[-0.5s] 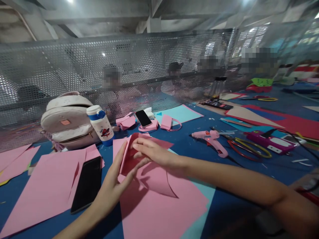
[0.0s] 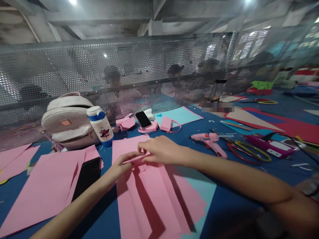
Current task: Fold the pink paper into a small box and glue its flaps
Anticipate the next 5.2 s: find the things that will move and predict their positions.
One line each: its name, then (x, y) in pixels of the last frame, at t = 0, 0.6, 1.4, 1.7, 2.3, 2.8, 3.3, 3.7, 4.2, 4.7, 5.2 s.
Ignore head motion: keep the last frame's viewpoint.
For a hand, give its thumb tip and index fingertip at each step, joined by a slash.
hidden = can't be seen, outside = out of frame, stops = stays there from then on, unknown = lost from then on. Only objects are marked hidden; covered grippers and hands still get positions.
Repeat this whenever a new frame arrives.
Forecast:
folded pink paper box: (152, 193) (149, 193) (146, 182) (146, 181) (145, 182) (145, 181) (145, 181) (145, 182) (146, 182) (146, 183) (142, 178)
left hand: (135, 166)/(142, 154) (131, 171)/(141, 149) (142, 187)/(152, 178) (140, 186)/(152, 171) (142, 188)/(153, 170) (146, 187)/(155, 171) (146, 186)/(153, 169) (146, 186)/(151, 169) (149, 187)/(153, 169) (149, 184)/(155, 167) (152, 183)/(159, 172)
right hand: (144, 157)/(143, 152) (145, 162)/(141, 160) (154, 158)/(143, 145) (155, 160)/(141, 147) (151, 157)/(142, 146) (152, 158)/(141, 148) (163, 175)/(142, 146) (162, 175)/(141, 147) (162, 176)/(141, 147) (161, 176)/(141, 148) (148, 154)/(141, 147)

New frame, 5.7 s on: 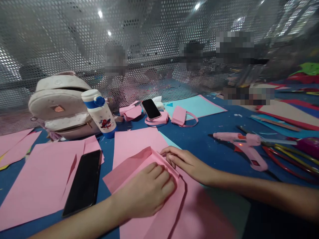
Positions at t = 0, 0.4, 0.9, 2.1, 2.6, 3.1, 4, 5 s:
folded pink paper box: (149, 187) (160, 185) (160, 183) (161, 184) (161, 185) (161, 185) stops
left hand: (168, 195)/(172, 182) (169, 195)/(177, 178) (167, 191)/(172, 170) (166, 188)/(170, 164) (166, 188)/(172, 167) (166, 189)/(176, 174) (165, 187)/(174, 170) (165, 188)/(170, 172)
right hand: (167, 155)/(161, 156) (169, 155)/(162, 155) (170, 157)/(164, 154) (173, 156)/(165, 154) (173, 157)/(166, 154) (172, 157)/(166, 154) (171, 160)/(164, 156) (171, 162)/(162, 160)

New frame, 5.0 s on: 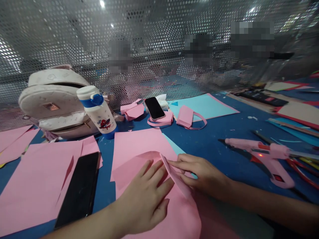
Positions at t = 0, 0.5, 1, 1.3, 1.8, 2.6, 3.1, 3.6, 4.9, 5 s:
folded pink paper box: (163, 201) (164, 203) (164, 213) (163, 221) (178, 206) (176, 202) (176, 200) (175, 204) (171, 218) (173, 219)
left hand: (170, 203)/(175, 183) (170, 203)/(177, 179) (173, 199)/(177, 182) (174, 185)/(172, 183) (162, 165)/(159, 155) (157, 165)/(154, 157) (155, 166)/(153, 159) (154, 167)/(152, 158) (154, 172)/(155, 174) (155, 177)/(156, 177)
right hand: (176, 171)/(166, 168) (177, 162)/(171, 165) (177, 180)/(177, 169) (193, 173)/(183, 169) (178, 168)/(172, 161) (185, 164)/(180, 162) (186, 165)/(179, 164) (186, 165)/(179, 163) (175, 172)/(171, 174) (177, 175)/(173, 176)

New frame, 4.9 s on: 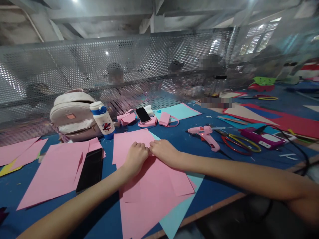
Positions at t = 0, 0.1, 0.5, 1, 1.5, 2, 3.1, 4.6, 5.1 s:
folded pink paper box: (155, 179) (155, 179) (154, 180) (154, 180) (158, 176) (152, 173) (153, 165) (160, 165) (161, 171)
left hand: (142, 153)/(144, 155) (143, 156)/(144, 157) (146, 157)/(144, 158) (144, 159)/(142, 160) (138, 152)/(141, 154) (142, 149)/(140, 150) (135, 149)/(135, 153) (133, 153)/(136, 158) (136, 152)/(136, 158)
right hand: (156, 151)/(154, 153) (157, 152)/(155, 154) (159, 153)/(156, 155) (164, 154)/(161, 157) (162, 147)/(158, 149) (154, 146)/(152, 147) (154, 173)/(146, 166) (140, 155)/(143, 159) (140, 160)/(142, 163)

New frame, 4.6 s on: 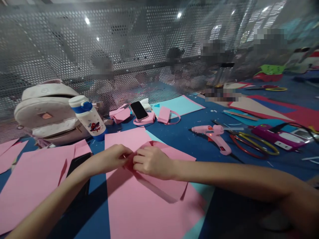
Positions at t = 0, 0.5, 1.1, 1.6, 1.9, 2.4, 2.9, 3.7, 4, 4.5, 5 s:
folded pink paper box: (160, 175) (161, 182) (157, 182) (151, 188) (151, 187) (152, 187) (149, 190) (145, 188) (144, 184) (145, 169) (130, 175)
left hand: (126, 161)/(130, 167) (130, 160)/(130, 167) (127, 154)/(132, 159) (127, 153)/(133, 157) (126, 153)/(133, 156) (126, 152)/(134, 155) (134, 150)/(136, 154) (122, 156)/(128, 158) (120, 154)/(126, 155) (121, 146)/(124, 150) (120, 142)/(127, 137)
right hand: (136, 162)/(139, 166) (136, 168)/(139, 170) (140, 153)/(139, 151) (147, 149)/(148, 151) (141, 149)/(144, 151) (143, 150)/(142, 151) (143, 151)/(142, 153) (152, 150)/(150, 152) (152, 147)/(150, 150) (152, 140)/(149, 142) (147, 147)/(150, 152)

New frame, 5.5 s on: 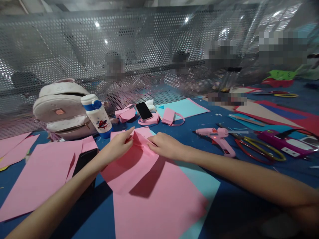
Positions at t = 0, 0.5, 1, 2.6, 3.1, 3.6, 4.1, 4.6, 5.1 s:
folded pink paper box: (135, 163) (137, 160) (137, 151) (135, 134) (136, 116) (131, 119) (138, 134) (142, 155) (145, 165)
left hand: (132, 138)/(137, 130) (136, 142)/(142, 139) (130, 122)/(137, 126) (126, 120)/(134, 123) (142, 132)/(139, 122) (124, 129)/(126, 127) (123, 122)/(123, 127) (134, 127)/(135, 130) (137, 137)/(135, 123)
right hand: (149, 143)/(154, 149) (151, 141)/(154, 146) (154, 135)/(155, 140) (150, 134)/(148, 135) (146, 131)/(142, 130) (153, 123)/(151, 119) (163, 111)/(157, 113) (155, 119)/(149, 122) (153, 118)/(146, 124)

